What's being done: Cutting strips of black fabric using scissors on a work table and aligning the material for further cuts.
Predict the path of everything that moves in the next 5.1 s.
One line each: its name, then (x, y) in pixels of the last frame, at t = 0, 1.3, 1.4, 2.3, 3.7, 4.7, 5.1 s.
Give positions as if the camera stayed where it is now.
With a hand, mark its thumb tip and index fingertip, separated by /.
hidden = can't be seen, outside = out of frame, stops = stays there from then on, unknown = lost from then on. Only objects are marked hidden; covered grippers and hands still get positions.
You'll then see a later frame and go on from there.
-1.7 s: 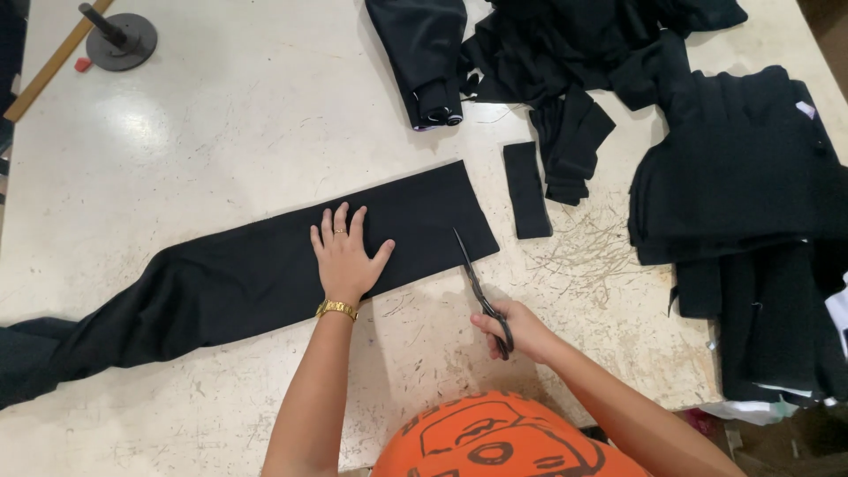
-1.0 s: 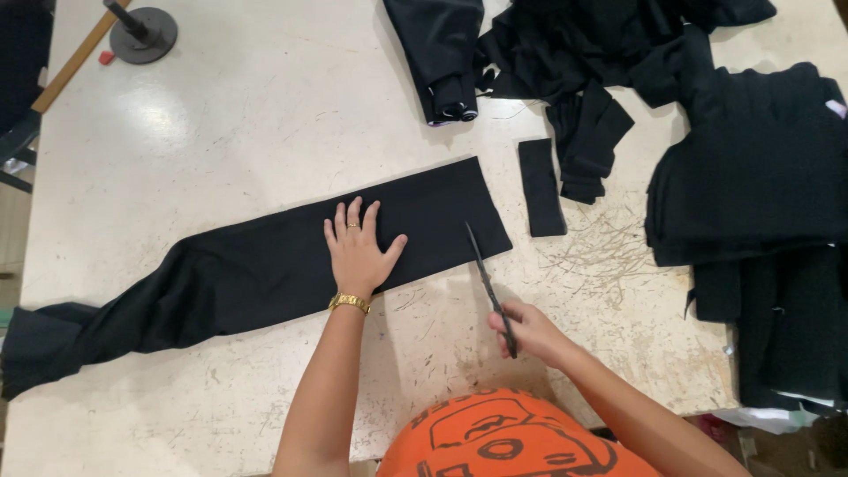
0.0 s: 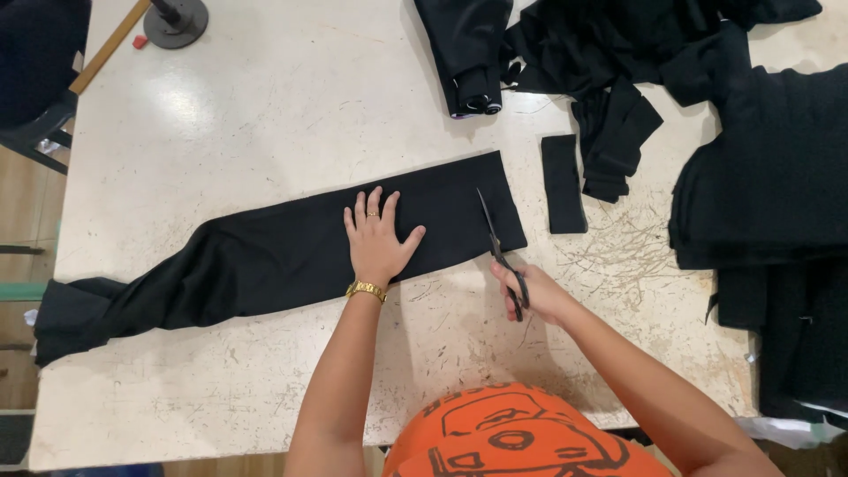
black-handled scissors: (500, 256) (493, 233) (490, 223) (508, 205) (472, 292) (465, 277) (466, 280)
long folded black fabric: (294, 253) (295, 256) (294, 254) (279, 260) (278, 252) stops
right hand: (489, 265)/(502, 294) (478, 241)/(493, 265) (477, 233)/(492, 261) (487, 218)/(504, 237) (463, 303)/(479, 332) (452, 289)/(470, 316) (454, 293)/(468, 315)

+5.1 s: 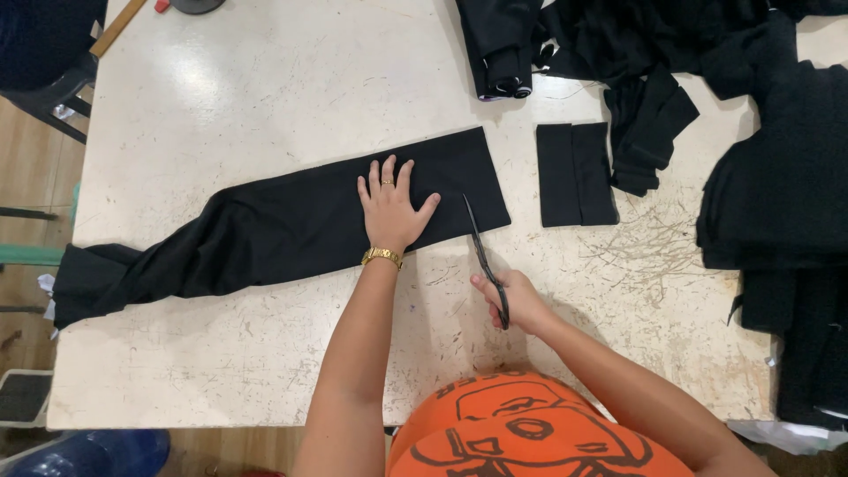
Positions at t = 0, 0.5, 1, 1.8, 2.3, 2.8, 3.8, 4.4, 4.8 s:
black-handled scissors: (485, 264) (480, 241) (480, 241) (473, 216) (468, 200) (466, 189) (540, 179) (564, 232) (562, 239)
long folded black fabric: (294, 225) (292, 226) (292, 227) (292, 228) (288, 230) (283, 229) (270, 232) (282, 243) (284, 251)
black fabric strip: (595, 174) (595, 174) (595, 174) (595, 174) (595, 174) (595, 174) (604, 168) (681, 181) (681, 181)
black fabric strip: (558, 175) (558, 175) (558, 175) (558, 175) (558, 175) (558, 175) (576, 162) (641, 186) (640, 174)
black fabric strip: hidden hidden hidden hidden hidden (463, 171) (537, 160) (599, 164) (599, 164)
right hand: (472, 277)/(485, 299) (464, 248)/(479, 279) (466, 251)/(481, 274) (459, 227)/(476, 253) (453, 205)/(468, 232) (450, 196)/(469, 228) (530, 199)/(546, 212) (555, 272)/(580, 266) (615, 216)/(630, 206)

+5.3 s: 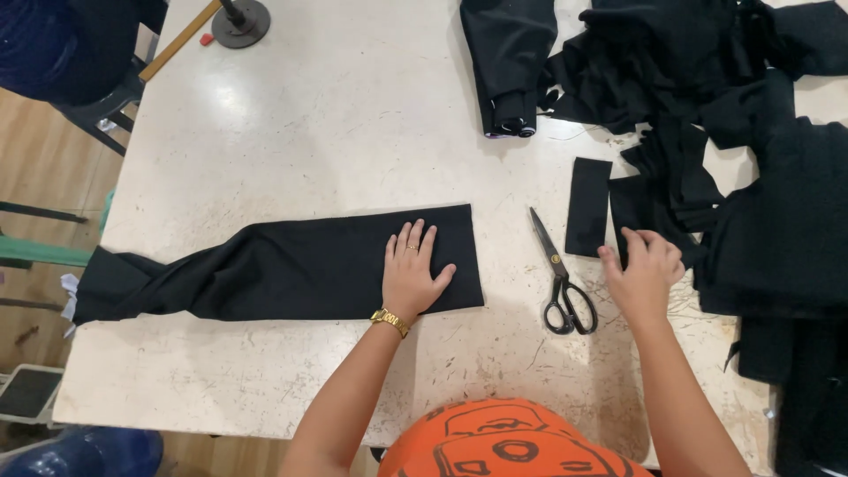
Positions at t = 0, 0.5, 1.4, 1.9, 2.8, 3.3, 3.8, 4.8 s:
black fabric strip: (632, 219) (607, 219) stops
right hand: (602, 251)/(622, 231) (588, 260)/(607, 231) (682, 209)/(692, 193) (714, 184)/(715, 175) (690, 212)/(682, 202) (688, 227)/(686, 212) (699, 229)/(686, 215) (709, 206)/(705, 198)

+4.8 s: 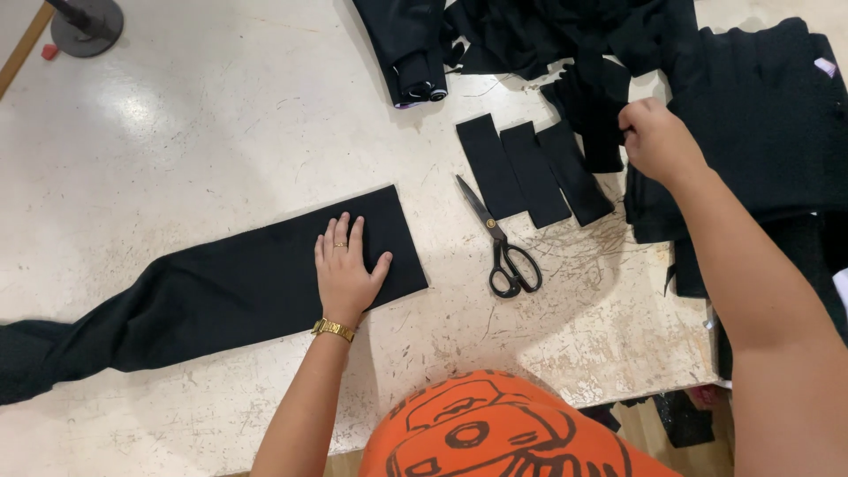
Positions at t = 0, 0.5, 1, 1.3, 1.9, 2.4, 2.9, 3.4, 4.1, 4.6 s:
long folded black fabric: (212, 297) (216, 296) (216, 298) (214, 299) (205, 303) (230, 289) (243, 288) (247, 289) (237, 288) (234, 279)
black fabric strip: (575, 174) (575, 174) (575, 174) (572, 165) (584, 161) stops
black fabric strip: (535, 175) (535, 175) (535, 175) (535, 175) (539, 161) (550, 162) stops
left hand: (389, 254)/(361, 220) (390, 254)/(361, 221) (390, 254)/(361, 220) (390, 254)/(361, 220) (389, 255)/(360, 221) (424, 235)/(395, 199) (393, 235)/(391, 209) (373, 278)/(342, 233) (293, 295)/(241, 289) (181, 308)/(216, 301)
right hand: (629, 138)/(624, 130) (614, 154)/(609, 144) (587, 176)/(586, 164) (558, 175)/(583, 155) (514, 175)/(574, 144) (448, 243)/(463, 193) (414, 270)/(424, 227) (414, 270)/(424, 226) (389, 254)/(405, 201) (389, 252)/(404, 199)

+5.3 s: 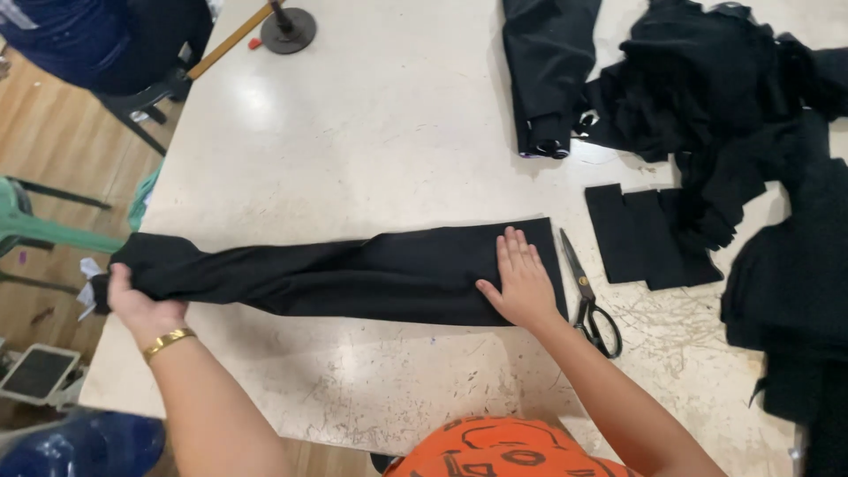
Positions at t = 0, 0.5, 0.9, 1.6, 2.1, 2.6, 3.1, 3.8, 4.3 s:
black-handled scissors: (587, 293) (587, 293) (587, 293) (588, 298) (596, 378) (562, 365) (556, 349) (557, 353) (552, 325)
long folded black fabric: (338, 280) (345, 278) (341, 274) (353, 276) (352, 266) stops
left hand: (124, 262)/(139, 249) (164, 199)/(160, 230) (369, 242)/(315, 231) (483, 283)/(469, 238) (491, 277)/(478, 233) stops
right hand: (479, 279)/(502, 236) (487, 285)/(515, 241) (491, 287)/(520, 243) (579, 343)/(597, 326) (592, 417)/(590, 413) (554, 383)/(559, 401) (551, 373)/(560, 389) (548, 370)/(559, 391) (540, 337)/(549, 363)

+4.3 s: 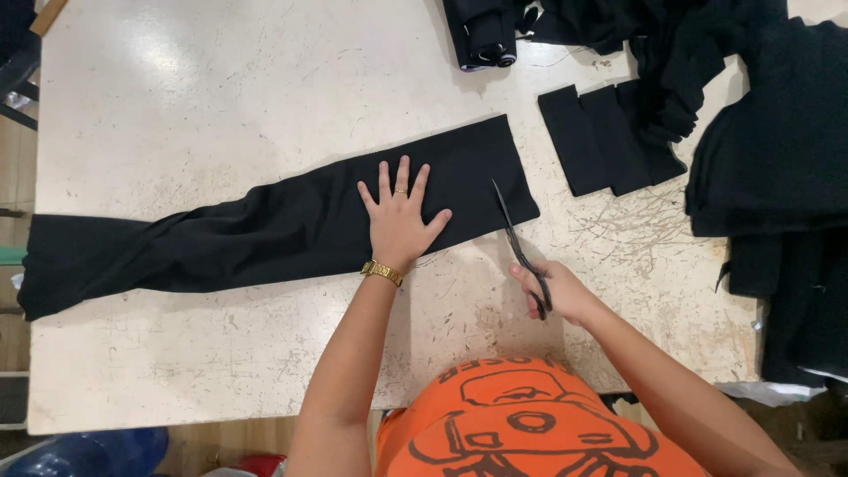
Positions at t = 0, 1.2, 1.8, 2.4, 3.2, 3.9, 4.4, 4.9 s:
black-handled scissors: (519, 252) (503, 208) (500, 196) (502, 170) (486, 269) stops
long folded black fabric: (288, 229) (285, 232) (285, 230) (276, 232) (271, 225) stops
left hand: (449, 212)/(425, 166) (449, 213)/(426, 166) (448, 213)/(426, 166) (448, 211)/(426, 164) (441, 187)/(420, 148) (451, 205)/(421, 149) stops
right hand: (510, 267)/(523, 290) (490, 220)/(505, 248) (486, 210)/(503, 235) (490, 190)/(507, 211) (483, 284)/(498, 313) (480, 274)/(494, 302) (479, 275)/(494, 303) (478, 282)/(496, 303)

